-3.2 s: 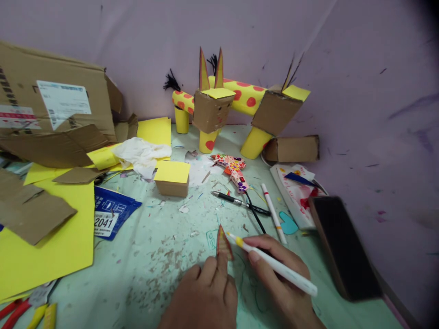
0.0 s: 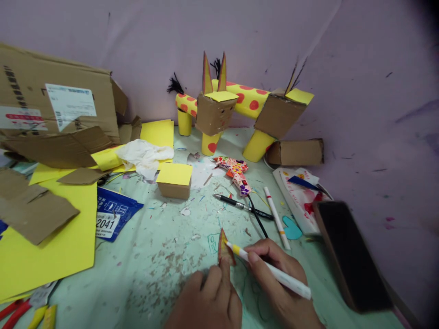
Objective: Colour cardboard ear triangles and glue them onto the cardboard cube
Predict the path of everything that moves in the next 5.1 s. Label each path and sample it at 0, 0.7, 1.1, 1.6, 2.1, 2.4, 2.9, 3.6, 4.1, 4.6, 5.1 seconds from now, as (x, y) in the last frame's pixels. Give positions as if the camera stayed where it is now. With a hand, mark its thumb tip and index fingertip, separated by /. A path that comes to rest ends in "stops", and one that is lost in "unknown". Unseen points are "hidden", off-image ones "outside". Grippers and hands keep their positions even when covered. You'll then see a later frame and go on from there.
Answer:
white marker with yellow tip: (269, 269) (275, 273) (278, 277) (274, 276) (274, 275) (275, 277) (276, 278) (266, 285) (271, 284) (275, 284) (273, 278)
left hand: (225, 291)/(228, 287) (225, 290)/(229, 286) (227, 285)/(228, 285) (207, 222)/(207, 225) (216, 227)/(217, 228) (217, 228)/(216, 228) (219, 227)/(216, 228) (217, 227)/(216, 227) stops
right hand: (250, 253)/(247, 266) (254, 254)/(254, 271) (256, 259)/(257, 279) (256, 260)/(258, 275) (257, 259)/(258, 275) (258, 262)/(259, 276) (256, 262)/(257, 276) (247, 267)/(245, 280) (251, 266)/(250, 279) (255, 267)/(253, 281) (254, 261)/(252, 274)

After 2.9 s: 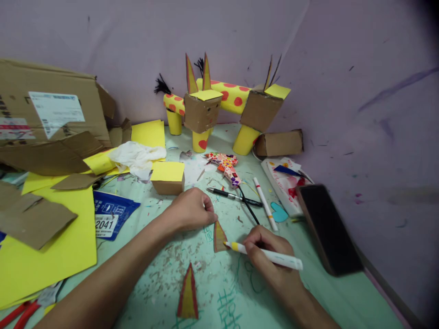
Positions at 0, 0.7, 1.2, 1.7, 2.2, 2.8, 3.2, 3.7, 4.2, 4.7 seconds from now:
white marker with yellow tip: (264, 255) (256, 261) (260, 261) (264, 260) (262, 255) (266, 259) (275, 250) (279, 251) (270, 262) (269, 258)
right hand: (247, 243)/(248, 255) (239, 248)/(238, 260) (243, 247)/(243, 259) (246, 248)/(246, 261) (245, 243)/(245, 254) (248, 245)/(248, 259) (254, 237)/(252, 249) (263, 240)/(262, 256) (251, 246)/(252, 261) (250, 245)/(252, 260)

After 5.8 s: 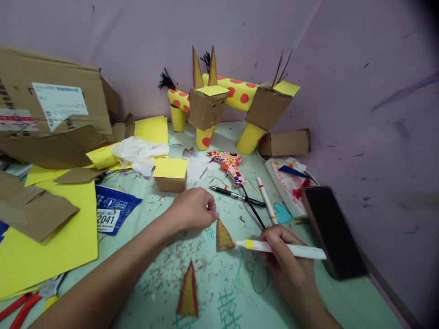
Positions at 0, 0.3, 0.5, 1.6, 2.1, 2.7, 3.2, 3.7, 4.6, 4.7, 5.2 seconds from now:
white marker with yellow tip: (280, 249) (278, 246) (274, 244) (272, 246) (272, 250) (273, 253) (268, 257) (268, 252) (265, 253) (263, 246) (263, 250)
left hand: (213, 216)/(212, 217) (212, 213)/(212, 215) (217, 210)/(210, 213) (214, 326)/(229, 289) (215, 289)/(222, 284) (220, 283)/(223, 282) (226, 282)/(224, 283) (219, 282)/(224, 280) (219, 282)/(222, 282) stops
right hand: (267, 235)/(263, 254) (264, 229)/(257, 244) (262, 229)/(259, 244) (258, 231)/(255, 245) (256, 235)/(253, 250) (254, 235)/(252, 251) (250, 241)/(249, 258) (251, 238)/(248, 251) (248, 239)/(246, 253) (247, 236)/(242, 242) (246, 238)/(242, 250)

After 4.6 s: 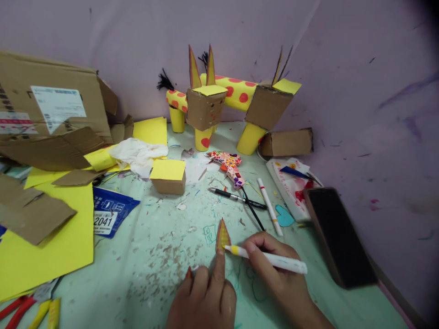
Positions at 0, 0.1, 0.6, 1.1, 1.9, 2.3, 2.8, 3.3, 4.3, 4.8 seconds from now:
white marker with yellow tip: (265, 259) (263, 251) (263, 255) (264, 259) (273, 263) (272, 261) (272, 263) (273, 261) (271, 260) (272, 265)
left hand: (217, 288)/(220, 288) (218, 288)/(221, 288) (216, 288)/(219, 288) (217, 288)/(217, 292) (217, 290)/(221, 290) (217, 292)/(220, 290) (216, 292)/(219, 290) (216, 291)/(220, 291) (208, 290)/(219, 302) (177, 276)/(177, 270)
right hand: (247, 243)/(245, 259) (246, 240)/(241, 247) (245, 242)/(242, 254) (244, 243)/(245, 260) (253, 245)/(253, 263) stops

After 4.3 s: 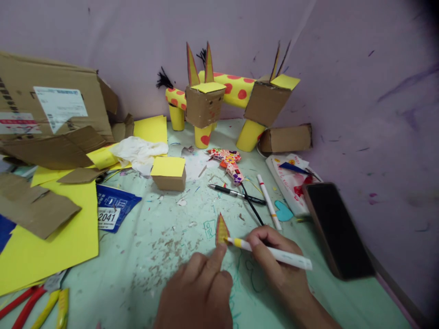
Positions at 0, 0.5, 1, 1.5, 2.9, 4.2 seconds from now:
white marker with yellow tip: (269, 252) (270, 257) (249, 319) outside (233, 323) (246, 307)
cardboard ear triangle: (190, 268) (190, 268) (202, 275) (203, 276) (203, 281) (200, 282)
left hand: (208, 280)/(218, 292) (178, 267)/(179, 262) (183, 310)/(191, 266) stops
right hand: (251, 236)/(249, 251) (252, 241)/(251, 254) (226, 291)/(226, 311) (208, 316)/outside (209, 300)/(208, 313) (227, 291)/(222, 292)

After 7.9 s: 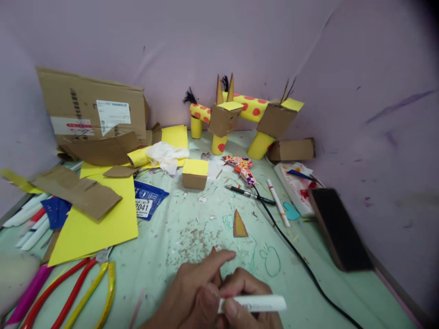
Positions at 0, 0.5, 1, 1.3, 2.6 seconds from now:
white marker with yellow tip: (252, 304) (184, 221) (177, 217) (173, 215) (173, 215)
white marker with red tip: (278, 202) (278, 202) (276, 194) (276, 197) (295, 298)
left hand: (213, 283)/(232, 256) (170, 210)/(170, 218) unknown
right hand: (228, 295)/(225, 303) (243, 233)/(233, 223) (284, 201)/(278, 197) (289, 212)/(278, 197) (293, 321)/(283, 299)

